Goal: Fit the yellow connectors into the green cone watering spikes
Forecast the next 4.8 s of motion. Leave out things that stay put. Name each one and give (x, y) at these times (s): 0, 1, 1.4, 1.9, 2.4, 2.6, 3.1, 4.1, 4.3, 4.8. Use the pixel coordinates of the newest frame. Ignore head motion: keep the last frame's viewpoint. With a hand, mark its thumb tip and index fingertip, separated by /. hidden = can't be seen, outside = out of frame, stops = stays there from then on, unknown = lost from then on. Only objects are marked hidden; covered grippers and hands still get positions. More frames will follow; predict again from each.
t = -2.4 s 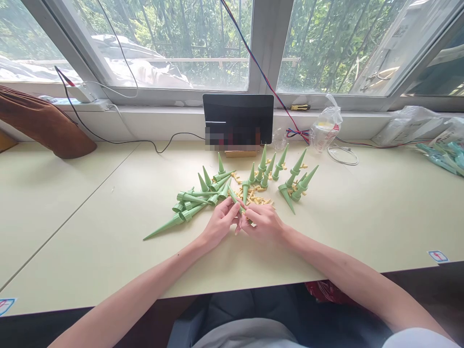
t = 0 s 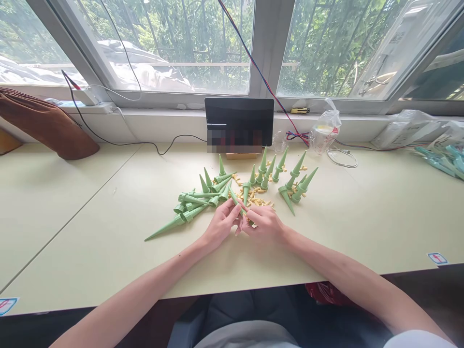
green cone watering spike: (237, 203) (237, 203) (237, 204) (234, 218) (228, 225) (231, 233) stops
left hand: (245, 206)/(247, 209) (245, 206)/(246, 209) (243, 204)/(243, 209) (242, 205)/(237, 212) (233, 207)/(233, 200) (233, 209)/(234, 203) (238, 205)/(236, 209) (235, 209)/(242, 214) (238, 209)/(244, 201) (239, 210)/(244, 206)
right hand: (246, 216)/(253, 227) (246, 216)/(253, 227) (243, 215)/(249, 223) (256, 194)/(263, 207) (256, 194)/(264, 207) (256, 195)/(264, 207) (256, 194)/(256, 199) (260, 189)/(268, 201) (259, 193)/(259, 197) (258, 201)/(258, 199)

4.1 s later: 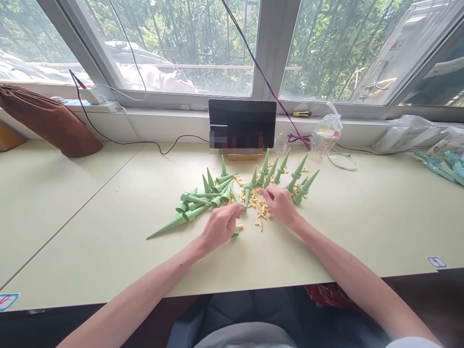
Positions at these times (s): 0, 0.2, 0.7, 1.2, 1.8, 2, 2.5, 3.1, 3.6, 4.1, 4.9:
small yellow connector: hidden hidden hidden (258, 197) (255, 196) (247, 205) (246, 209) (245, 209) (246, 206) (251, 198) (249, 199)
left hand: (237, 209)/(244, 214) (240, 210)/(246, 202) (240, 210)/(246, 207) (240, 210)/(245, 208) (241, 210)/(245, 207) (243, 211)/(246, 207) (245, 213)/(248, 209) (245, 213)/(243, 214) (241, 208)/(244, 211) (237, 202)/(235, 210) (248, 217)/(238, 225)
right hand: (262, 190)/(269, 202) (261, 194)/(260, 198) (259, 202)/(259, 200) (260, 200)/(259, 201) (258, 198)/(255, 200) (252, 208)/(248, 209) (249, 215)/(244, 212) (247, 213)/(245, 213) (249, 207)/(248, 206) (253, 197)/(251, 201) (251, 201)/(249, 202)

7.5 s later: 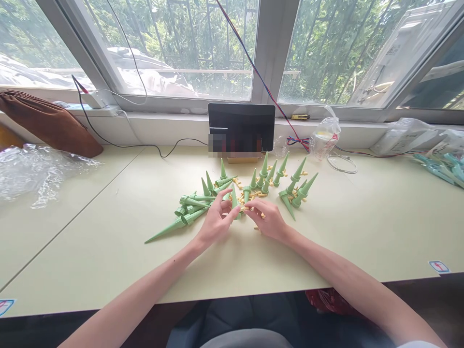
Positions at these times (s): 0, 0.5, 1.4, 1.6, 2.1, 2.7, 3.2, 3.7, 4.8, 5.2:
left hand: (241, 207)/(236, 190) (244, 210)/(243, 206) (244, 210)/(243, 214) (244, 210)/(243, 214) (243, 210)/(242, 215) (244, 211)/(242, 216) (244, 210)/(241, 217) (244, 211)/(239, 218) (245, 211)/(237, 219) (245, 212)/(243, 218)
right hand: (246, 211)/(244, 211) (247, 210)/(244, 209) (246, 212)/(243, 212) (246, 212)/(244, 212) (245, 214)/(244, 211) (247, 213)/(246, 215) (245, 215)/(243, 213) (244, 216)/(243, 211) (244, 214)/(246, 216) (246, 213)/(250, 219)

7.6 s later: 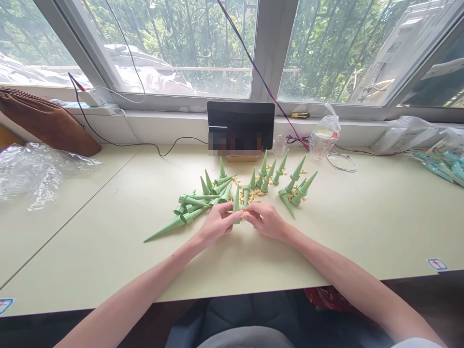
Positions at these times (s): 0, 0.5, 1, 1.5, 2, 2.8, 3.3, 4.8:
right hand: (243, 215)/(246, 219) (244, 216)/(244, 215) (244, 214)/(248, 220) (244, 215)/(254, 224) stops

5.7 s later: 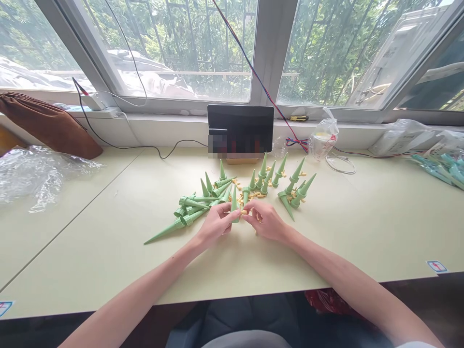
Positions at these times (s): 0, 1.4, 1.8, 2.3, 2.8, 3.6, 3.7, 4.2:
green cone watering spike: (235, 206) (235, 207) (235, 207) (235, 206) (240, 218) (275, 194) stops
left hand: (243, 210)/(234, 219) (243, 211)/(236, 220) (244, 212)/(236, 220) (244, 211)/(239, 218) (248, 222)/(241, 226) (247, 216)/(246, 220) stops
right hand: (244, 216)/(245, 214) (245, 215)/(247, 219) (245, 214)/(247, 219) (245, 213)/(245, 216) (246, 210)/(247, 213) (279, 190)/(280, 192) (280, 188)/(279, 189) (276, 189)/(275, 190)

